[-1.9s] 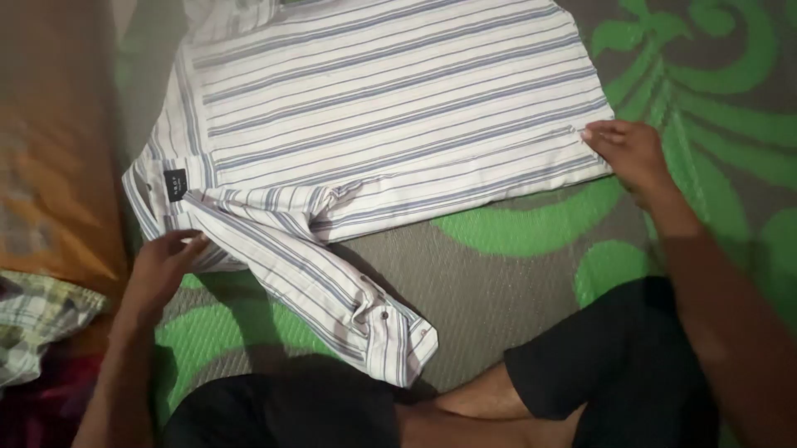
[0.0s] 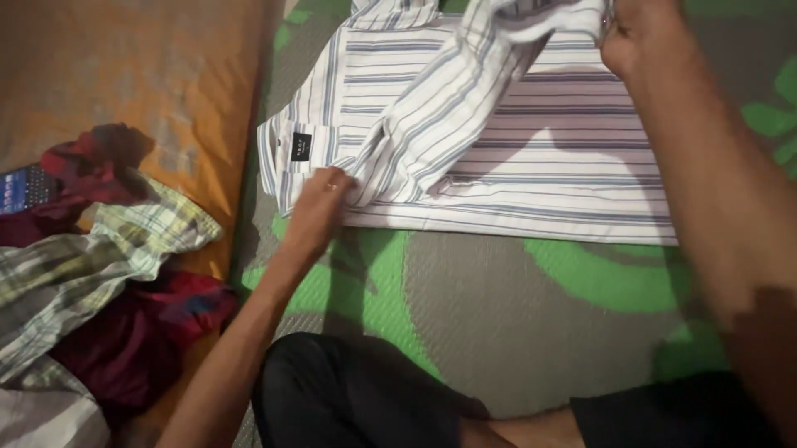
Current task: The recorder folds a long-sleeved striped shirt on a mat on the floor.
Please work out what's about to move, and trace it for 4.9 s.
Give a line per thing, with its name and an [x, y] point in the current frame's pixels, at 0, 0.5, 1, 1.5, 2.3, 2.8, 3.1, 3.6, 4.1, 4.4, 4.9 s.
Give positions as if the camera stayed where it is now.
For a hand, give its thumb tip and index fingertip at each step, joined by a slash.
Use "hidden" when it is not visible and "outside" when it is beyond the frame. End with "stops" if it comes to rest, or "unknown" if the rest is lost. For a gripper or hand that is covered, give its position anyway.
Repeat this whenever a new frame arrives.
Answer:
white striped long-sleeved shirt: [467, 137] [494, 146] [483, 143] [485, 149] [483, 152] [471, 146] [471, 147] [481, 144] [487, 183] [499, 214] [477, 226]
left hand: [340, 196]/[348, 179] [360, 170]/[348, 159] [353, 154]/[337, 150] [347, 145]/[339, 158] [316, 176]/[302, 178] [303, 230]/[287, 215] [306, 255]/[303, 234] [303, 245]/[314, 213] [284, 286]/[303, 253] [291, 329]/[306, 296] [273, 293]/[259, 282]

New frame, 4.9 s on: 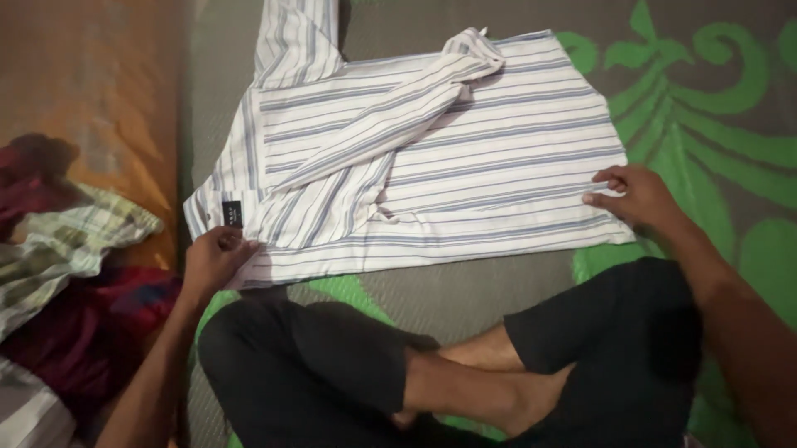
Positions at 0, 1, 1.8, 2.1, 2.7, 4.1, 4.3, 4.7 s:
white striped long-sleeved shirt: [417, 162] [423, 157] [423, 144] [415, 152] [419, 153] [415, 137] stops
left hand: [251, 244]/[238, 238] [255, 250]/[243, 250] [344, 194]/[348, 186] [347, 209]/[355, 159] [345, 229]/[357, 158] [351, 91]/[343, 105] [346, 93]/[339, 105] [332, 88]/[326, 97]
right hand: [588, 202]/[601, 182] [594, 187]/[604, 178] [446, 99]/[438, 83] [448, 34]/[443, 26] [528, 59]/[518, 47] outside [500, 4]/outside [489, 24]/[493, 8]

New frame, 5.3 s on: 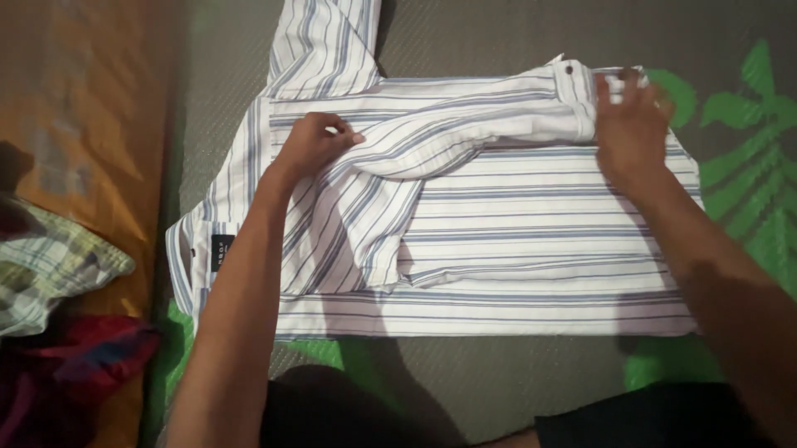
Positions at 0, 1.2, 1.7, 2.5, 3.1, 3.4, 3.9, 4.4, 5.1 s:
white striped long-sleeved shirt: [442, 199] [447, 195] [443, 183] [423, 202] [438, 212] [437, 206] [441, 206] [434, 209] [438, 215]
left hand: [362, 137]/[349, 140] [371, 133]/[359, 130] [358, 206]/[369, 193] [379, 261]/[364, 217] [332, 248]/[330, 223] [334, 268]/[334, 255] [376, 218]/[354, 214] [365, 193]/[354, 189] [301, 278]/[313, 262]
right hand: [617, 127]/[598, 80] [625, 51]/[627, 54] unknown

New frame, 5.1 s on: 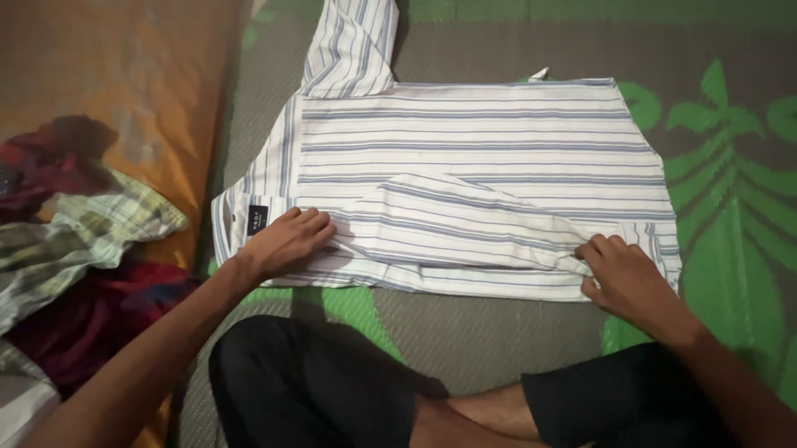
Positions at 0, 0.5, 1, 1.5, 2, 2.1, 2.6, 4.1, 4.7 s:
left hand: [317, 245]/[329, 231] [309, 279]/[325, 257] [359, 250]/[369, 219] [371, 246]/[359, 197] [418, 190]/[409, 189] [412, 187]/[405, 188] [429, 208]/[437, 186] [459, 236]/[438, 184] [455, 226]/[425, 180]
right hand: [585, 285]/[583, 262] [613, 304]/[593, 274] [416, 246]/[406, 228] [420, 241]/[431, 204] [516, 199]/[519, 198] [534, 192]/[534, 196] [575, 243]/[576, 220] [665, 217]/[654, 220] [657, 226]/[673, 217]

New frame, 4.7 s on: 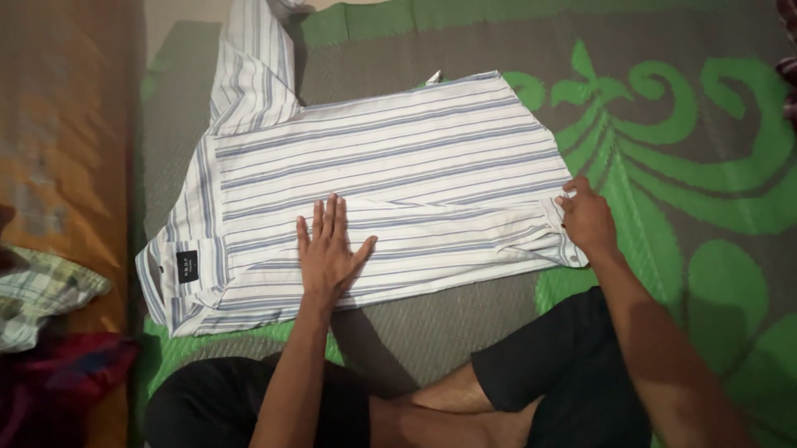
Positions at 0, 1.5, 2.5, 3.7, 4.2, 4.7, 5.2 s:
left hand: [374, 237]/[337, 198] [299, 253]/[251, 261] [300, 263]/[250, 280] [328, 261]/[306, 238] [306, 260]/[241, 293] [383, 244]/[375, 216] [407, 247]/[374, 212]
right hand: [559, 199]/[570, 188] [340, 261]/[347, 222] [316, 270]/[309, 236] [335, 248]/[332, 219] [358, 260]/[374, 219] [404, 248]/[396, 223] [414, 258]/[441, 213]

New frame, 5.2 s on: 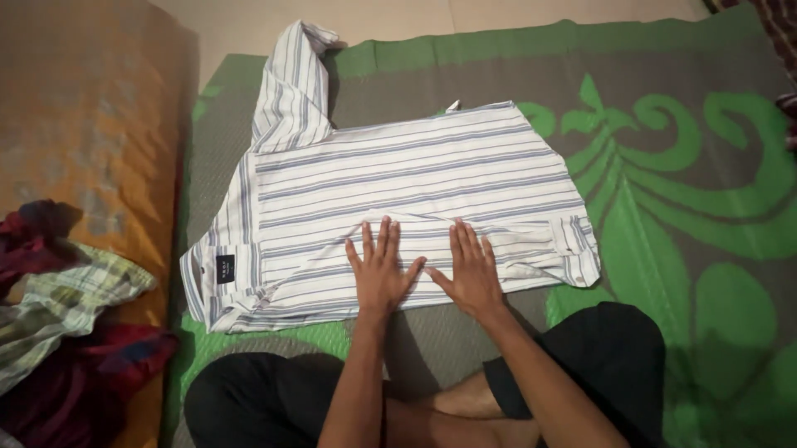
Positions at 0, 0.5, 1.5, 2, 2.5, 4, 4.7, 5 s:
left hand: [424, 257]/[394, 222] [424, 257]/[395, 222] [424, 258]/[396, 224] [422, 258]/[396, 224] [427, 259]/[392, 224] [406, 247]/[395, 219] stops
right hand: [430, 269]/[457, 226] [493, 241]/[495, 236] [552, 231]/[556, 222] [548, 254]/[531, 229] [589, 243]/[588, 237] [453, 266]/[483, 226] [483, 258]/[535, 224] [492, 262]/[534, 223]

